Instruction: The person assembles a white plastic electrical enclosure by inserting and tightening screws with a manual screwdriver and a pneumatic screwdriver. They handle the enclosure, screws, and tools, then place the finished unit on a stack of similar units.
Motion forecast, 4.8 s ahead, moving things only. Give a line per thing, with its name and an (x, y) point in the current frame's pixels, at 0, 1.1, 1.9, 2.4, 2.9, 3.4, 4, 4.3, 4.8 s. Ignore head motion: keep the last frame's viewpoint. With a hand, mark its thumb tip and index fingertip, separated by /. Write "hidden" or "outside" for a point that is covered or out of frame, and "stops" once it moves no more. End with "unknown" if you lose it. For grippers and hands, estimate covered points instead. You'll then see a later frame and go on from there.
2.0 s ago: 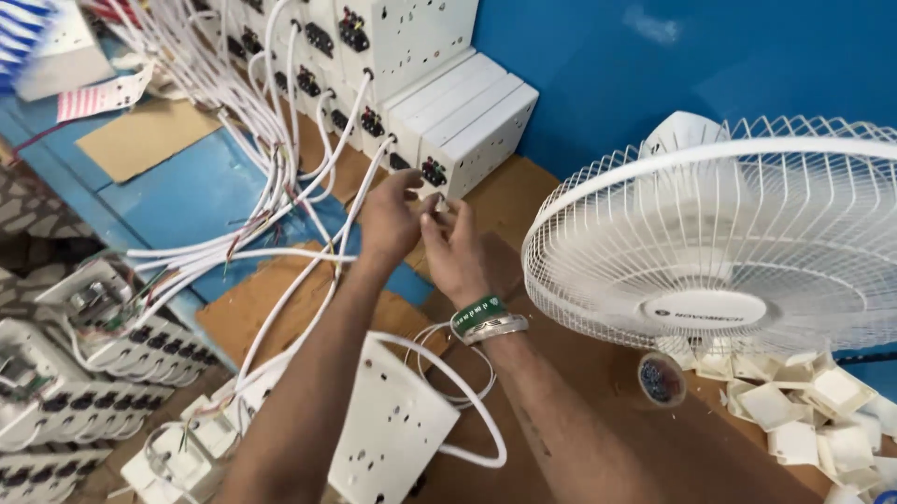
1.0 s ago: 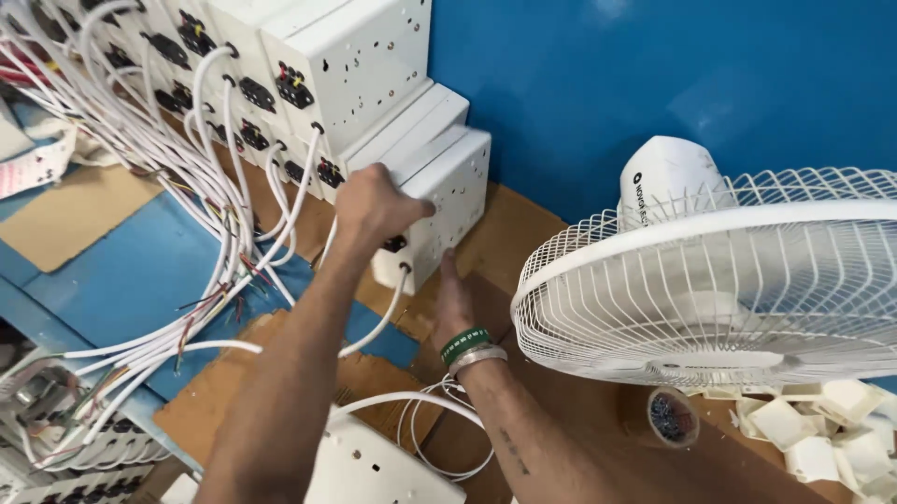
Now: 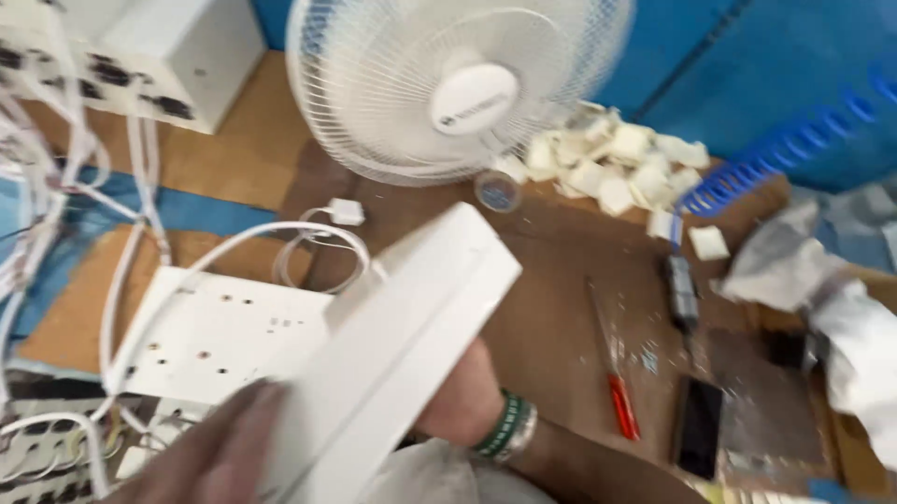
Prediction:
white electrical enclosure with cable: (392, 350) (536, 323) (535, 323) (553, 313) (563, 307) (548, 309) (553, 301) (554, 312) (536, 314)
left hand: (270, 438)/(255, 405) (574, 359)/(555, 293) (435, 247)/(470, 274) (450, 249)/(456, 272) (473, 263)/(460, 281) (576, 353)/(555, 288) (587, 338)/(562, 285) (584, 347)/(570, 284) (411, 315)/(435, 293)
right hand: (473, 296)/(387, 340) (630, 296)/(581, 285) (594, 272)/(560, 296) (646, 285)/(589, 289) (650, 297)/(596, 299) (644, 297)/(587, 289) (635, 290)/(592, 290) (614, 299)/(593, 285) (483, 368)/(474, 286)

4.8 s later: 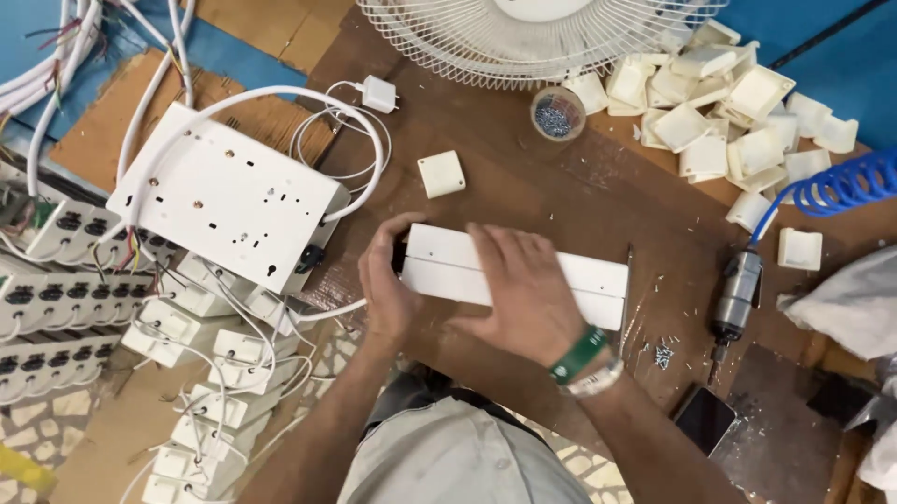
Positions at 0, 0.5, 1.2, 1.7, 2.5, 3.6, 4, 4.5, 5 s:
white electrical enclosure with cable: (514, 277) (509, 276) (515, 285) (535, 283) (498, 280) (504, 288) (508, 298) (514, 292) (510, 291)
left hand: (387, 237)/(426, 220) (377, 231)/(429, 232) (430, 250)/(442, 231) (595, 332)/(592, 274) (422, 331)/(375, 257) (437, 281)/(413, 230) (476, 303)/(418, 235) (466, 307)/(415, 233) (422, 258)/(429, 230)
right hand: (459, 314)/(471, 223) (430, 292)/(436, 220) (505, 326)/(532, 238) (596, 334)/(625, 280) (481, 337)/(494, 245) (654, 301)/(609, 268) (652, 206)/(579, 222) (653, 199)/(602, 242) (638, 210)/(584, 246)

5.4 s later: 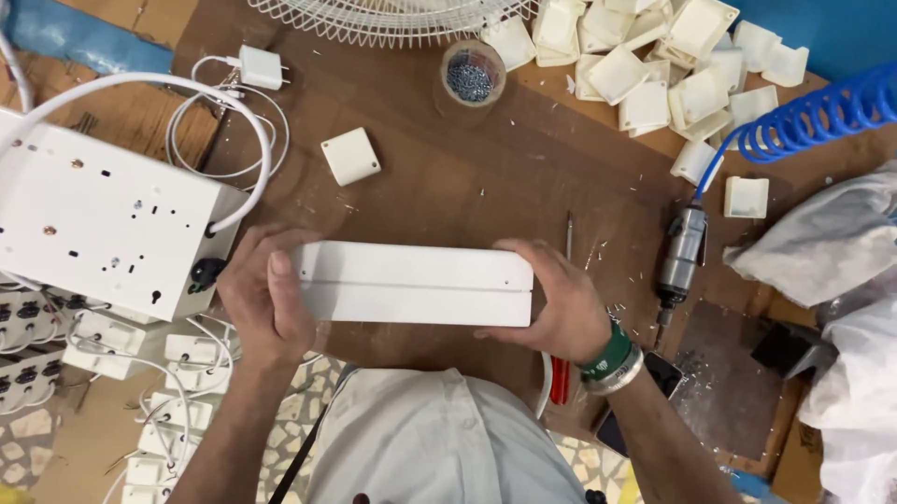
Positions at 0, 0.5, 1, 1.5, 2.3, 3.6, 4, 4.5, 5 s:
white electrical enclosure with cable: (413, 284) (413, 289) (407, 286) (400, 285) (373, 307) (374, 292) (368, 293) (364, 276) (407, 301)
left hand: (278, 257)/(328, 234) (279, 263)/(325, 242) (481, 314)/(449, 237) (479, 327)/(465, 239) (468, 332)/(464, 254) (217, 252)/(276, 228) (195, 251)/(273, 234) (194, 241)/(274, 225) (340, 272)/(329, 247)
right hand: (485, 329)/(506, 241) (481, 326)/(508, 256) (520, 327)/(527, 242) (562, 282)/(511, 249) (494, 292)/(483, 263) (323, 327)/(303, 226) (332, 280)/(307, 216) (308, 278)/(295, 216) (477, 342)/(504, 260)

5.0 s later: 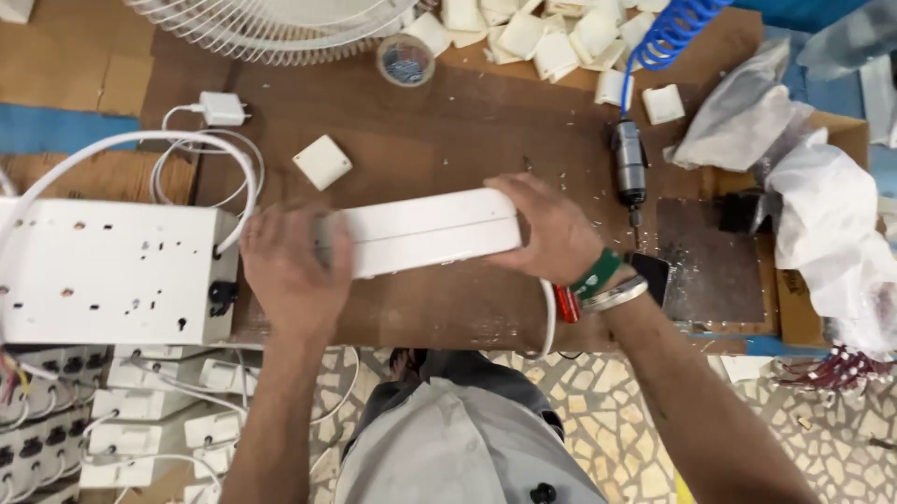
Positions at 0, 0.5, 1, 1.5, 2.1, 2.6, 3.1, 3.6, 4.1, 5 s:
white electrical enclosure with cable: (418, 234) (407, 233) (403, 230) (393, 232) stops
silver pneumatic screwdriver: (629, 162) (629, 162) (629, 162) (629, 162) (629, 162) (629, 162) (629, 162) (629, 162) (629, 162) (638, 121)
small metal screw: hidden hidden hidden hidden hidden hidden hidden hidden (521, 154) (482, 161)
left hand: (353, 227)/(336, 212) (504, 256)/(473, 182) (502, 248)/(473, 181) (495, 244)/(467, 179) (497, 246)/(468, 177) (501, 246)/(469, 177) (510, 244)/(475, 174) (530, 212)/(512, 150) (521, 150)/(526, 140) (481, 179)/(474, 158)
right hand: (484, 262)/(485, 182) (484, 265)/(490, 180) (479, 259)/(489, 180) (574, 212)/(577, 197) (634, 214)/(636, 208) (568, 190)/(566, 185) (562, 187)/(560, 180) (557, 193)/(559, 188) (519, 162)/(531, 150) (628, 105)/(628, 115)

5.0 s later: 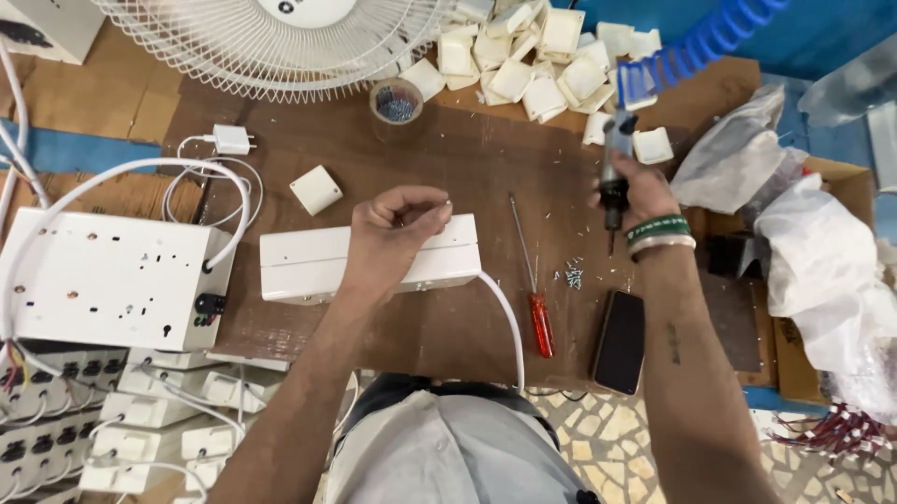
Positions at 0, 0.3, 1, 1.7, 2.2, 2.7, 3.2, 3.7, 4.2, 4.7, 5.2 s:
silver pneumatic screwdriver: (617, 165) (579, 113) (580, 133) (592, 146) (578, 156) (504, 164) (488, 166) (486, 169) (489, 183) (491, 181) (498, 183)
small metal screw: (448, 202) (446, 210) (435, 213) (437, 210) (443, 214) (447, 243) (434, 247) stops
left hand: (447, 218)/(442, 199) (439, 221)/(440, 202) (428, 227)/(435, 211) (426, 220)/(435, 209) (433, 227)/(441, 217) (436, 253)/(435, 200) (442, 271)/(437, 207) (469, 292)/(445, 221) stops
right hand: (608, 149)/(611, 159) (583, 113)/(556, 99) (572, 102)/(570, 78) (577, 114)/(584, 97) (556, 124)/(563, 104) (469, 165)/(483, 117) (446, 172)/(460, 127) (433, 175)/(438, 153) (435, 184)/(441, 173) (435, 189)/(440, 201) (442, 191)/(450, 192)

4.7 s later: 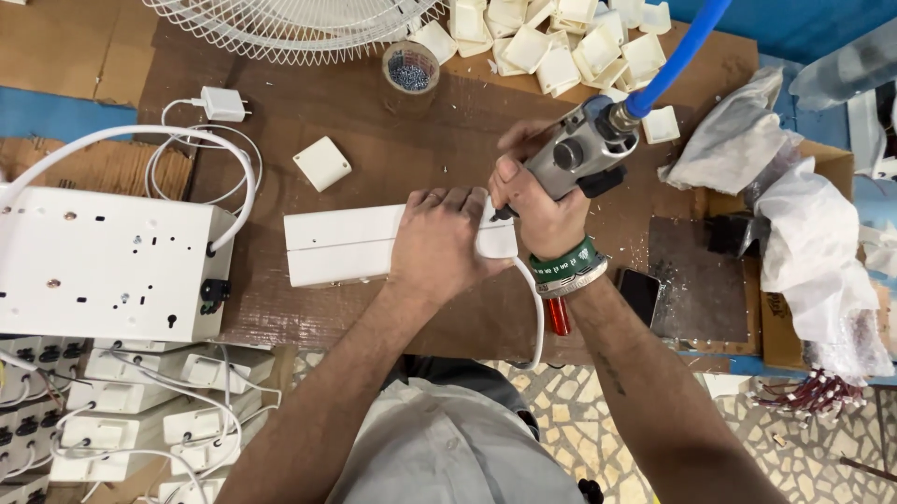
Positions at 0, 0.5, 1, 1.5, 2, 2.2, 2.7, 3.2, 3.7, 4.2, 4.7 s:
white electrical enclosure with cable: (399, 241) (402, 242) (402, 239) (417, 247) (418, 235) (416, 236) (409, 241) stops
silver pneumatic screwdriver: (572, 151) (576, 154) (579, 144) (574, 142) (570, 119) (576, 122) (814, 194) (765, 165) (776, 156) (774, 160) (605, 69)
small metal screw: (492, 220) (492, 221) (495, 218) (516, 227) (515, 219) hidden hidden hidden hidden hidden hidden
left hand: (503, 265)/(480, 197) (505, 263)/(480, 195) (507, 262)/(483, 193) (519, 258)/(485, 198) (509, 251)/(482, 201) (511, 255)/(484, 197) (572, 199)/(573, 196) (559, 204)/(558, 209) (561, 214)/(565, 222) (561, 226)/(557, 232) (448, 233)/(447, 215)
right hand: (502, 161)/(503, 173) (505, 163)/(512, 164) (510, 153)/(513, 154) (517, 158)/(532, 146) (511, 136)/(524, 123) (524, 137)/(533, 114) (798, 175)/(768, 179) (754, 151)/(730, 146) (761, 138)/(735, 131) (761, 135)/(738, 126) (566, 65)/(549, 41)

